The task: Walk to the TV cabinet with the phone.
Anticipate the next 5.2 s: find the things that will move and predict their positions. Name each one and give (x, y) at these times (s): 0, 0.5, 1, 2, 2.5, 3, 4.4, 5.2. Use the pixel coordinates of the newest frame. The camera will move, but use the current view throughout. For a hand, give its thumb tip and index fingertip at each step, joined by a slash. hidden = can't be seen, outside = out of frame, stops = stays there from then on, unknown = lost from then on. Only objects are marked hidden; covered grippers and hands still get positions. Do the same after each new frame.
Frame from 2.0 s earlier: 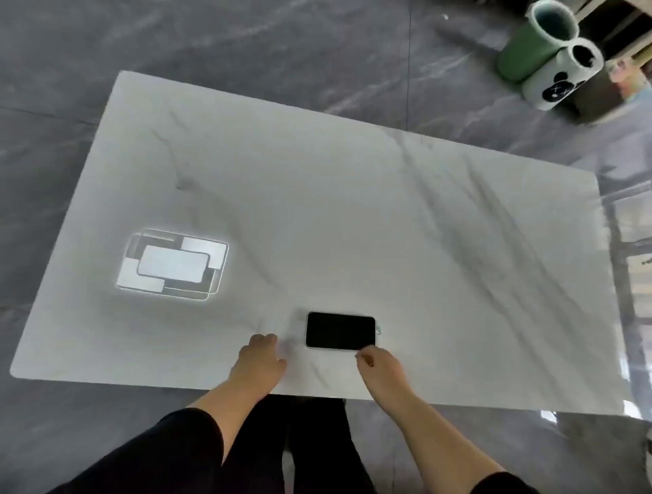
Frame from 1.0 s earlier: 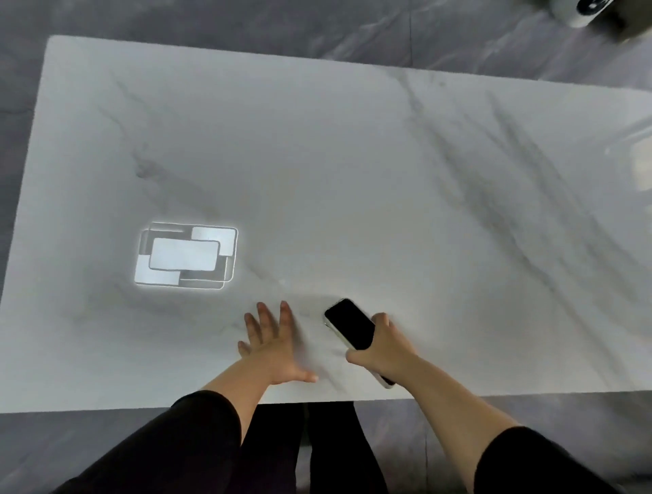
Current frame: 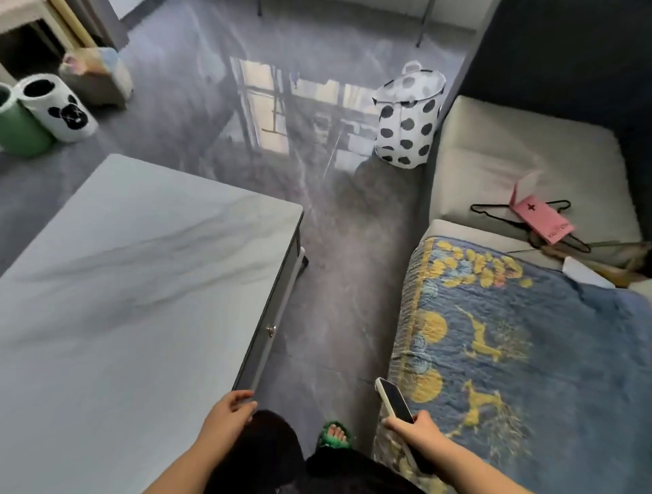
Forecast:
black smartphone in a light case: (405, 422) (395, 249) (423, 157) (260, 28) (162, 11) (27, 30) outside outside
left hand: (252, 411)/(253, 402) (284, 246)/(285, 250) (324, 134)/(323, 140) (211, 75)/(213, 77) (142, 69)/(145, 69) (39, 95)/(41, 89) outside outside
right hand: (381, 424)/(405, 428) (381, 249)/(395, 269) (410, 165)/(417, 178) (263, 47)/(269, 52) (169, 33)/(177, 33) (39, 52)/(54, 58) outside outside

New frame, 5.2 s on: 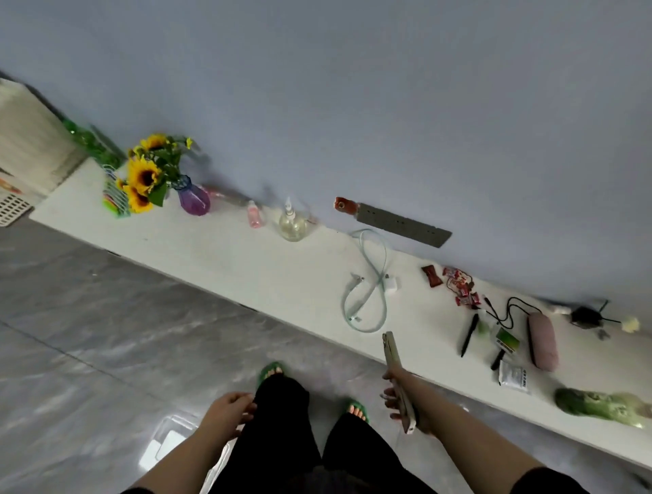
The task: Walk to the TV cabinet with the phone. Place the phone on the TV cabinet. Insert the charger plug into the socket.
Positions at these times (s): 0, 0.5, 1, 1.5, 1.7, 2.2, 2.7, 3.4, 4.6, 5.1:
black smartphone in a light case: (398, 382) (336, 289) (330, 283) (330, 264) stops
white charger plug: (390, 284) (390, 284) (390, 284) (390, 284) (390, 284) (389, 281) (387, 278) (367, 223) (366, 218) (368, 215)
left hand: (253, 398)/(257, 402) (280, 280)/(282, 283) (317, 293)/(305, 251) (315, 294)/(307, 253) (317, 294)/(308, 252) (324, 293)/(313, 249) (322, 293)/(309, 249) stops
right hand: (381, 376)/(383, 387) (328, 299)/(330, 306) (318, 294)/(339, 299) (318, 269)/(346, 270) (317, 267)/(347, 270) (371, 276)/(394, 267) (382, 277)/(390, 277) (370, 223)/(367, 223) (366, 221)/(370, 221) (370, 218)/(373, 219)

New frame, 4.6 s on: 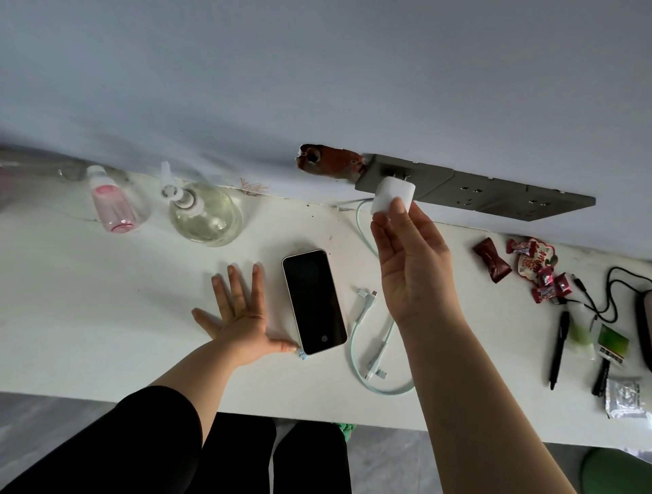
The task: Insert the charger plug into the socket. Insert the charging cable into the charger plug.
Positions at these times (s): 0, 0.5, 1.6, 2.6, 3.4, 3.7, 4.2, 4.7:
pale green charging cable: (381, 311) (381, 311) (398, 294) (382, 305) (376, 298) (381, 296) (391, 286) (386, 281)
right hand: (394, 205)/(399, 201) (403, 194)/(410, 195) (369, 313)/(369, 312) (396, 227)/(375, 240) (395, 217)/(373, 226) (395, 214)/(375, 224) (425, 306)/(406, 322) (387, 388)/(371, 373)

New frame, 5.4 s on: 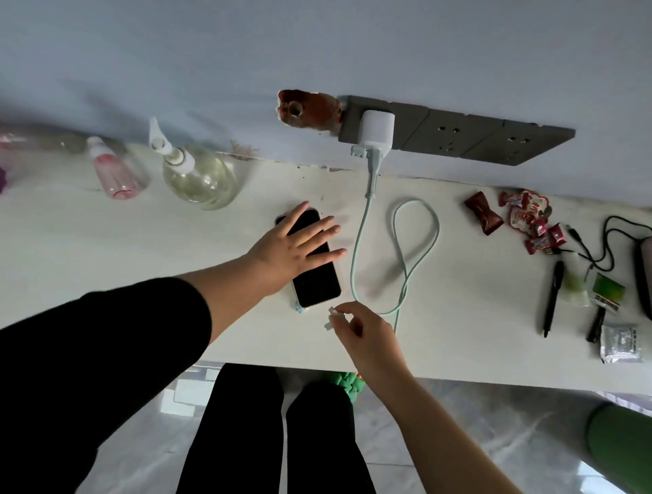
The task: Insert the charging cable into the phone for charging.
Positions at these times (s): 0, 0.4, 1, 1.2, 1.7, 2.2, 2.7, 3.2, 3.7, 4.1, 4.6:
black smartphone in a light case: (309, 259) (294, 259) (256, 311) (232, 327) (242, 335) (253, 352) (261, 352) (287, 328) (253, 296) (259, 278) (256, 268)
pale green charging cable: (395, 265) (395, 274) (362, 302) (362, 349) (370, 345) (390, 342) (377, 339) (358, 261) (351, 279) (364, 289) (363, 285)
left hand: (295, 252)/(348, 245) (285, 270)/(320, 240) (254, 367)/(274, 263) (225, 390)/(255, 271) (236, 397)/(257, 285) (242, 400)/(264, 304) (243, 394)/(273, 305) (272, 371)/(293, 273) (155, 238)/(206, 253) (190, 237)/(219, 247) (189, 240)/(207, 246)
right hand: (334, 314)/(332, 315) (340, 323)/(335, 325) (413, 353)/(393, 357) (406, 396)/(395, 395) (382, 386)/(381, 404) (364, 394)/(367, 413) (356, 396)/(360, 402) (314, 389)/(324, 306) (264, 332)/(288, 282) (259, 313)/(286, 264) (258, 303)/(287, 254)

